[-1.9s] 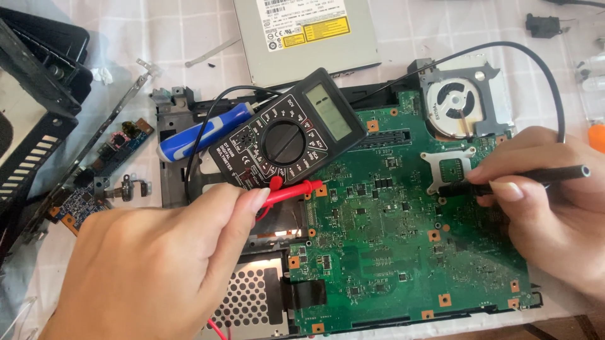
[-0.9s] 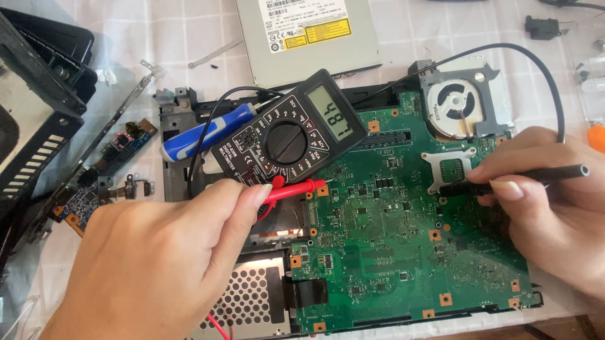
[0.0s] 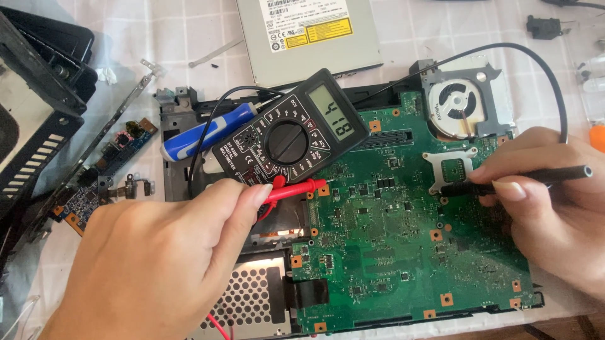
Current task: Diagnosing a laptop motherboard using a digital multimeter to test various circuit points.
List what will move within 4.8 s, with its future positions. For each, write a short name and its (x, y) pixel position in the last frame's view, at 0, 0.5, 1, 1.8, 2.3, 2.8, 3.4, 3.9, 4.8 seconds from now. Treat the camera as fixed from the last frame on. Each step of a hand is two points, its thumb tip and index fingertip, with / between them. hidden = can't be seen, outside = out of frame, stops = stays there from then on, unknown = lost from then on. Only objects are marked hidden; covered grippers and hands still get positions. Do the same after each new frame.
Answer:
red multimeter probe: (285, 193) (286, 192) (285, 192) (285, 191) (286, 191) (288, 190) (291, 191) (290, 190) (299, 204)
left hand: (252, 199)/(207, 242) (254, 199)/(208, 240) (253, 200)/(208, 241) (254, 200)/(208, 240) (253, 200)/(209, 238) (254, 199)/(211, 238) (259, 200)/(214, 240) (261, 197)/(213, 240) (265, 208)/(234, 248)

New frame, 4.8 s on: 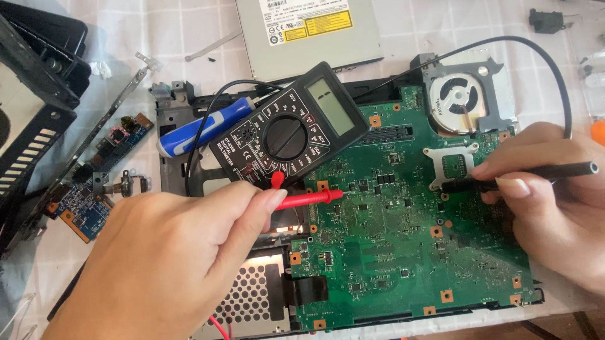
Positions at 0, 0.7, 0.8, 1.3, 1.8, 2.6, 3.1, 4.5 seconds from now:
red multimeter probe: (299, 200) (300, 200) (299, 200) (298, 200) (303, 204) (302, 220) (313, 233) (308, 224)
left hand: (264, 204)/(233, 245) (266, 205)/(220, 251) (266, 207)/(219, 252) (264, 205)/(225, 248) (271, 212)/(220, 252) (305, 241)/(239, 282) (321, 253)/(249, 287) (311, 244)/(253, 260)

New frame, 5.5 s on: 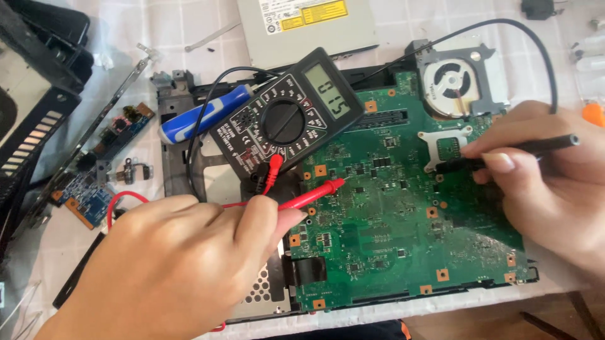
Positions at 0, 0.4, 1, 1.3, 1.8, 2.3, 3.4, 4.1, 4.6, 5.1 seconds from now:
red multimeter probe: (303, 199) (307, 198) (304, 198) (302, 198) (302, 193) (301, 194) (303, 192) (320, 195) (324, 191) (328, 194)
left hand: (297, 220)/(235, 250) (295, 219)/(239, 244) (291, 219)/(234, 240) (294, 217)/(230, 241) (289, 216)/(223, 238) (288, 210)/(224, 235) (293, 209)/(222, 237) (304, 207)/(246, 223) (312, 207)/(254, 225) (316, 211)/(255, 238)

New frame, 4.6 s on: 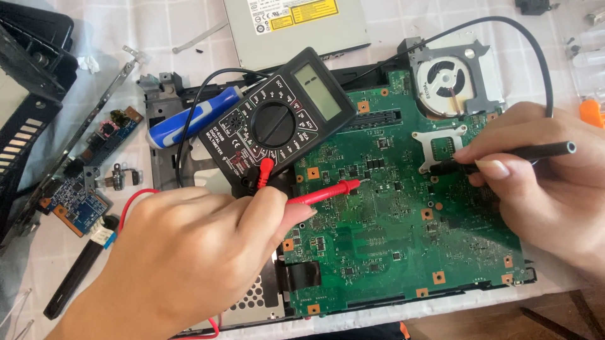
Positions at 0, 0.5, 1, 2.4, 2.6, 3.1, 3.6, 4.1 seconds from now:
red multimeter probe: (316, 196) (320, 201) (319, 201) (320, 200) (328, 213) (321, 201) (316, 199) (316, 198)
left hand: (304, 214)/(244, 233) (308, 218)/(245, 247) (305, 218)/(244, 248) (308, 220)/(244, 245) (320, 230)/(252, 252) (306, 221)/(246, 241) (300, 216)/(247, 221) (304, 214)/(244, 228)

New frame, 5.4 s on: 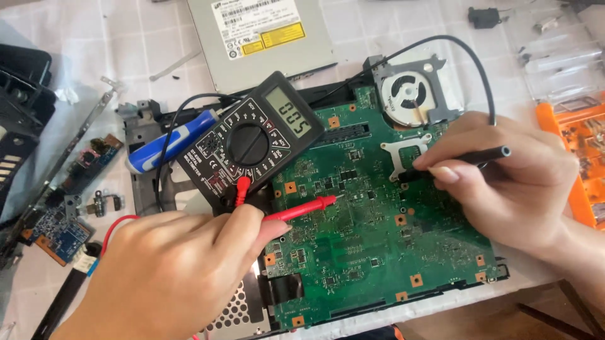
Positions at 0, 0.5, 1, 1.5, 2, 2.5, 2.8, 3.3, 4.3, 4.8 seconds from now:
red multimeter probe: (294, 212) (294, 211) (294, 212) (294, 211) (294, 211) (294, 213) (294, 213) (295, 211) (295, 211) (303, 187)
left hand: (274, 227)/(224, 250) (273, 226)/(225, 248) (276, 229)/(226, 249) (276, 230)/(227, 248) (277, 229)/(228, 248) (277, 231)/(230, 251) (280, 230)/(228, 254) (276, 224)/(235, 246) (281, 224)/(233, 251) (290, 212)/(242, 231)

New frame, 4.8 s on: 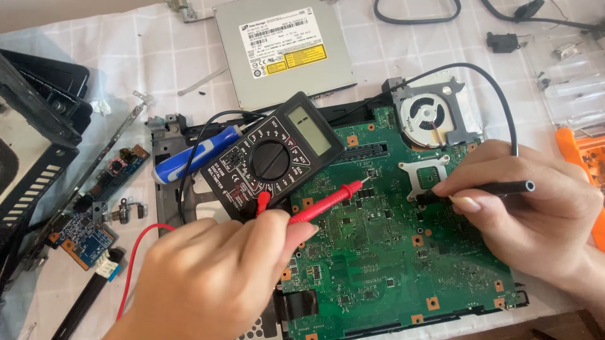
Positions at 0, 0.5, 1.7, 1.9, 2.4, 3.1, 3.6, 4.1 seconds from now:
left hand: (308, 231)/(261, 247) (330, 231)/(280, 252) (328, 229)/(285, 227) stops

